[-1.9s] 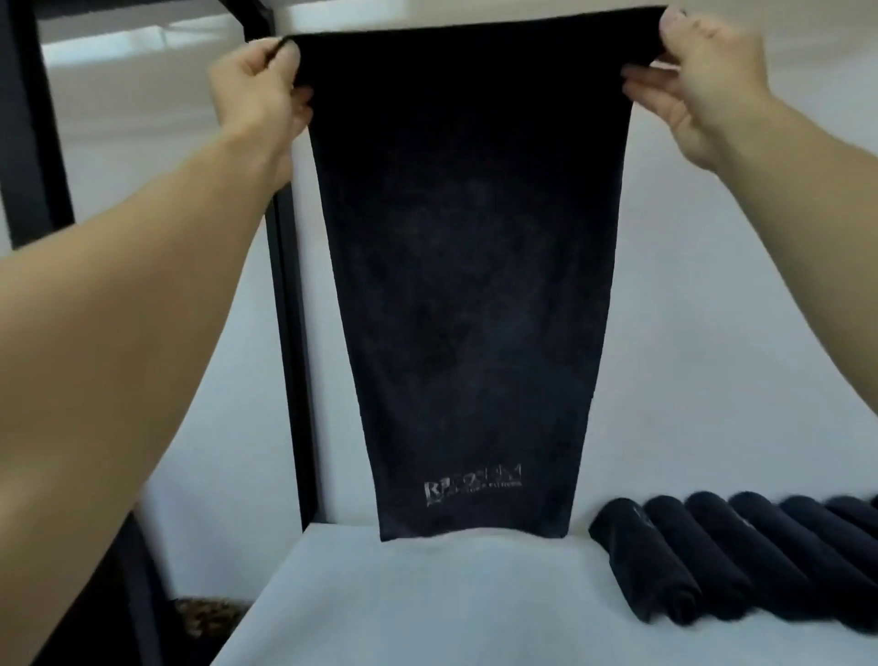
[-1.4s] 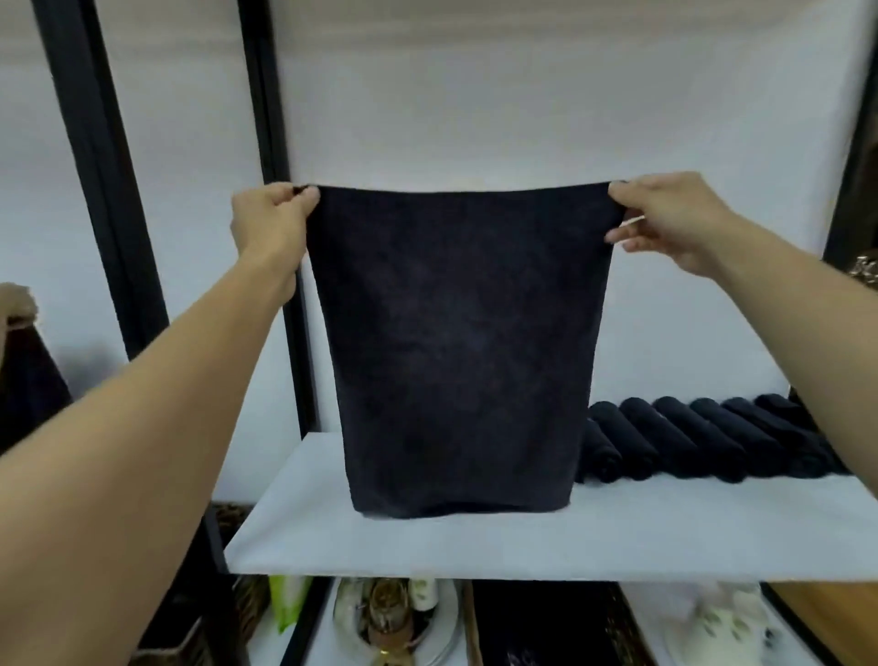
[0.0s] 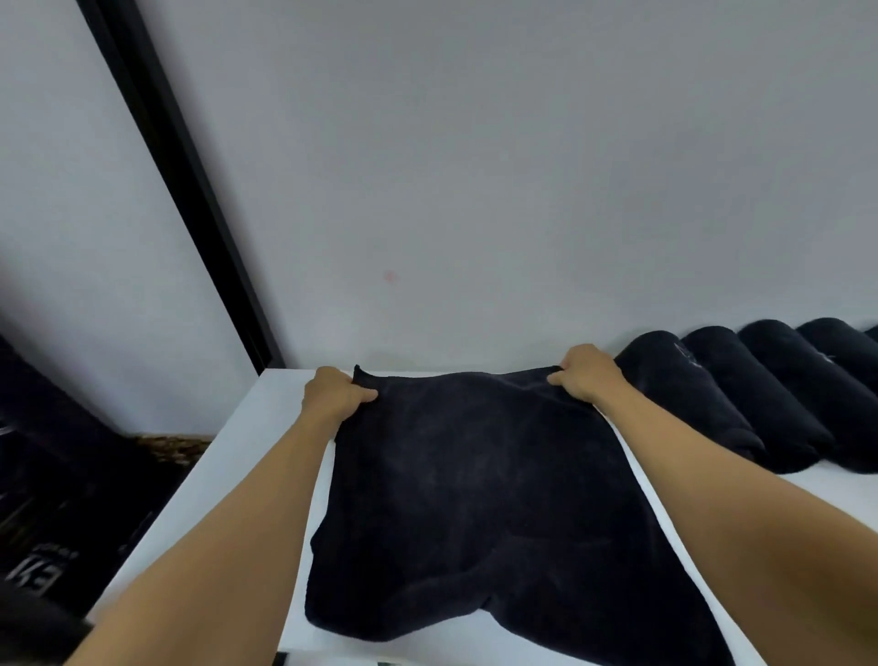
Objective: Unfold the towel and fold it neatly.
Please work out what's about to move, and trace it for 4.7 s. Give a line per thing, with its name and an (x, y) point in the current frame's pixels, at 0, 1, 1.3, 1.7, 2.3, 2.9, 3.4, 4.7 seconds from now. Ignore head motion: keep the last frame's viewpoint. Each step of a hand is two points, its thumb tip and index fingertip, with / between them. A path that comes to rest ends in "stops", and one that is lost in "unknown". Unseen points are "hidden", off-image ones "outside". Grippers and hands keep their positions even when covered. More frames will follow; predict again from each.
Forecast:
dark navy towel: (487, 501) (430, 231) (424, 262) (433, 489) (479, 439) (484, 475) (479, 475) (415, 525)
left hand: (373, 393)/(360, 401) (189, 127)/(201, 96) (17, 89)/(48, 39) (78, 186)/(114, 159) (158, 342)/(211, 299) (348, 406)/(356, 397) (394, 455)/(370, 419) (366, 604)/(379, 600)
right hand: (554, 379)/(571, 384) (645, 97)/(654, 93) (776, 22)/(791, 22) (737, 104)/(747, 94) (763, 356)/(796, 354) (590, 407)/(593, 396) (534, 417)/(538, 391) (491, 637)/(485, 610)

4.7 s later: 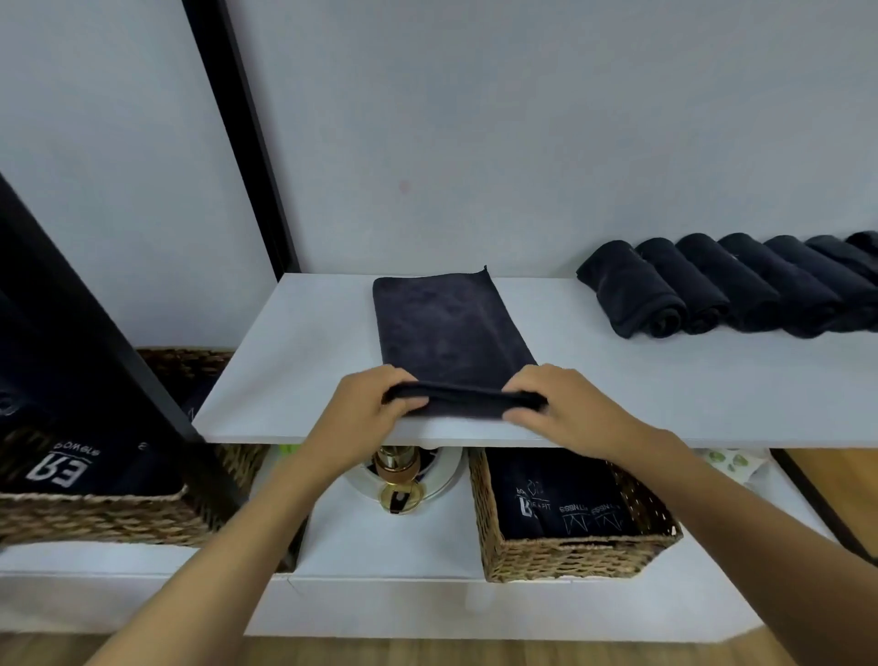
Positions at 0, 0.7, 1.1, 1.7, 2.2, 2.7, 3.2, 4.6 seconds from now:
dark navy towel: (450, 346) (448, 347) (449, 340) (447, 334) (440, 320) (447, 311) (436, 305) (455, 283)
left hand: (418, 396)/(428, 393) (407, 364)/(409, 364) (414, 399)/(414, 372) (414, 340)/(409, 343) (401, 328)/(403, 325) (414, 331)/(403, 309) (406, 287)/(399, 292) (423, 258)/(413, 267)
right hand: (505, 415)/(499, 403) (500, 407)/(501, 385) (500, 366)/(498, 370) (484, 362)/(477, 342) (473, 342)/(463, 318) (468, 302)/(464, 301) (464, 309)/(453, 293) (470, 264)/(471, 276)

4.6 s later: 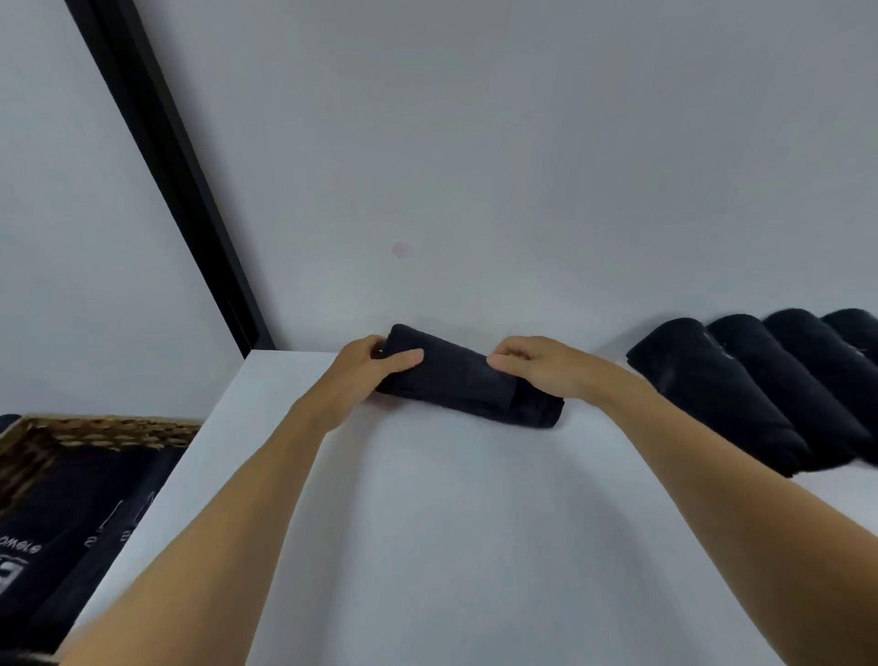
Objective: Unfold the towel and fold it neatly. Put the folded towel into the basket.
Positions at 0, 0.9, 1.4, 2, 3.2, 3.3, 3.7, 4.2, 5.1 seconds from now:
dark navy towel: (466, 379) (650, 408) (656, 390) (683, 401) stops
wicker basket of towels: outside outside outside outside outside outside outside hidden (470, 550)
left hand: (423, 355)/(412, 352) (639, 361)/(616, 346) (640, 384)/(656, 370) (665, 568)/(676, 546) outside outside outside unknown
right hand: (488, 358)/(489, 369) (639, 366)/(659, 349) (668, 378)/(675, 358) (848, 620)/(817, 569) outside outside outside unknown

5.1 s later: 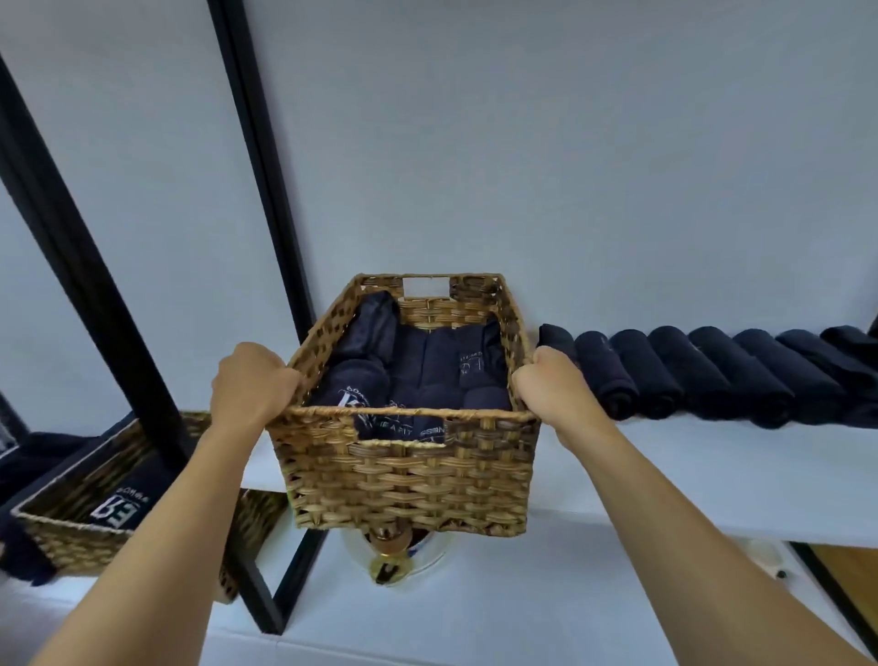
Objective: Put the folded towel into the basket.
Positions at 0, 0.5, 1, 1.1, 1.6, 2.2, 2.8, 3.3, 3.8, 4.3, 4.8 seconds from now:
dark navy towel: (557, 343) (557, 343) (570, 371) (568, 374) (576, 316) (426, 297) (418, 328) (422, 333) (434, 329) stops
wicker basket of towels: (412, 405) (414, 384) stops
rolled navy towel: (605, 373) (605, 373) (605, 373) (605, 373) (605, 373) (605, 373) (605, 373) (605, 373) (605, 373) (603, 376) (605, 321)
left hand: (291, 388)/(281, 397) (529, 287)/(534, 295) (565, 351)/(557, 359) (566, 356)/(558, 367) (566, 294)/(559, 302) (421, 287)/(433, 289) (409, 318)/(410, 302) (407, 348)/(412, 330) (466, 276)/(462, 283) (591, 359)/(594, 369) (613, 298)/(587, 299)
right hand: (525, 380)/(524, 379) (565, 331)/(566, 344) (583, 349)/(582, 359) (585, 354)/(585, 361) (582, 291)/(579, 294) (423, 287)/(425, 282) (416, 331)/(416, 321) (408, 311)/(409, 299) (527, 270)/(516, 266) (607, 351)/(606, 356) (606, 309)/(596, 315)

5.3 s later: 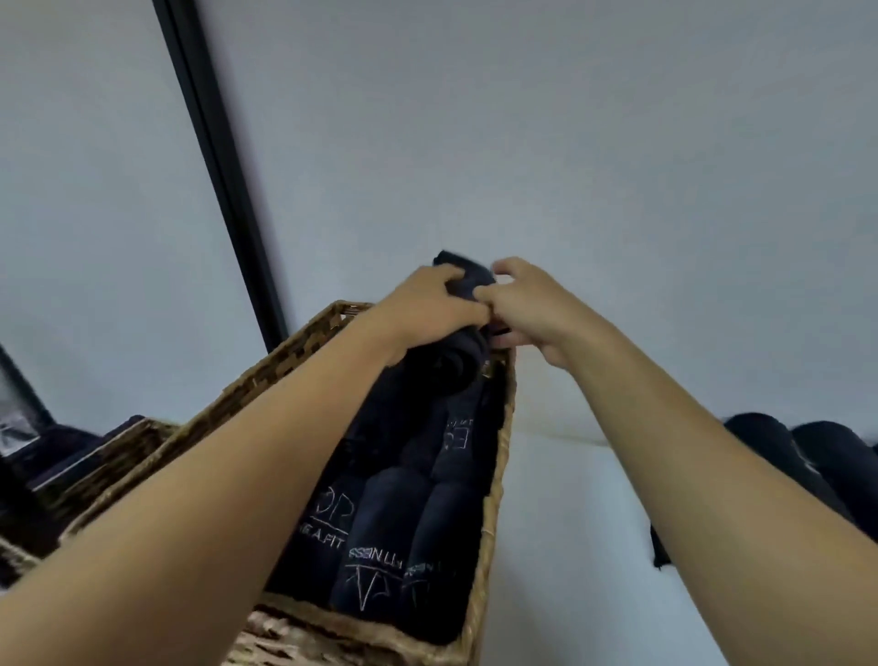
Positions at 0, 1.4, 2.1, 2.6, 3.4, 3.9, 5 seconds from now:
rolled navy towel: (457, 330) (431, 398) (421, 378) stops
rolled navy towel: (661, 542) hidden (713, 497) (684, 452) (480, 375) (471, 398) (470, 393)
left hand: (491, 321)/(481, 302) (453, 452)/(439, 394) (691, 471)/(683, 478) (684, 410)/(672, 422) (502, 387)/(479, 354) (487, 457)/(457, 413) (628, 369)/(633, 376)
right hand: (477, 293)/(469, 289) (428, 345)/(414, 335) (717, 469)/(717, 463) (673, 418)/(681, 430) (468, 330)/(452, 329) (461, 367)/(463, 357) (697, 399)/(693, 374)

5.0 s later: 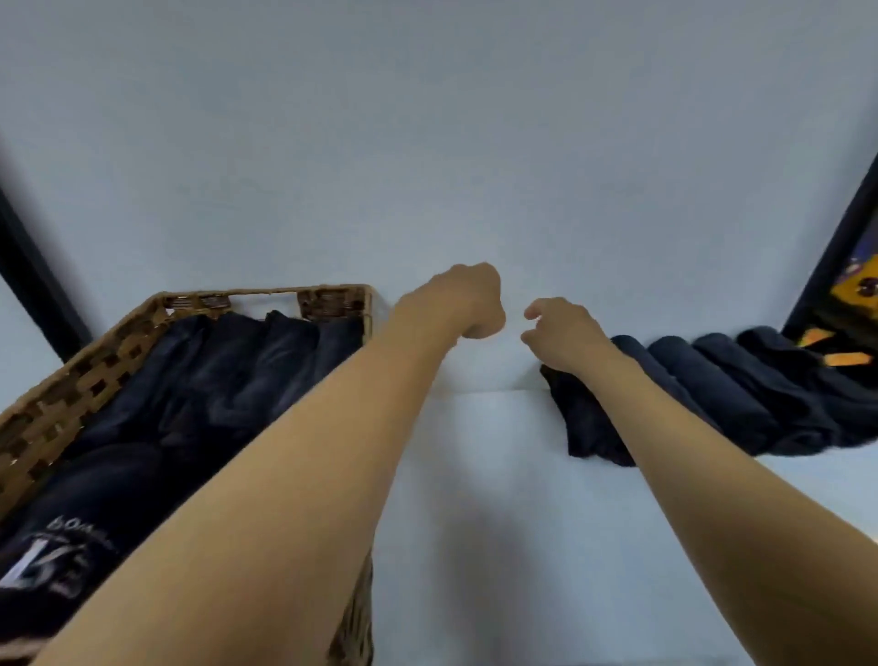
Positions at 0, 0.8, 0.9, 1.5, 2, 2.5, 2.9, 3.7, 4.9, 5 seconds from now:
rolled navy towel: (587, 419) (578, 347) (532, 315) (114, 470) (172, 496) (197, 499) (196, 492) (183, 500) stops
rolled navy towel: (658, 378) (658, 378) (658, 378) (658, 378) (658, 378) (658, 378) (658, 378) (674, 408) (211, 419) (183, 467)
left hand: (472, 315)/(476, 321) (568, 316)/(565, 325) (530, 281)/(515, 282) (116, 396)/(121, 362) (155, 495)/(165, 412) (199, 591)/(185, 450) (154, 599)/(124, 577) (598, 378)/(584, 375) (277, 304)/(265, 295) (267, 364)/(242, 334)
right hand: (531, 334)/(528, 314) (576, 318)/(588, 300) (531, 289)/(549, 268) (120, 422)/(154, 384) (149, 459)/(178, 437) (197, 470)/(236, 444) (172, 456)/(226, 436) (639, 369)/(646, 349) (294, 343)/(280, 339) (280, 329)/(283, 299)

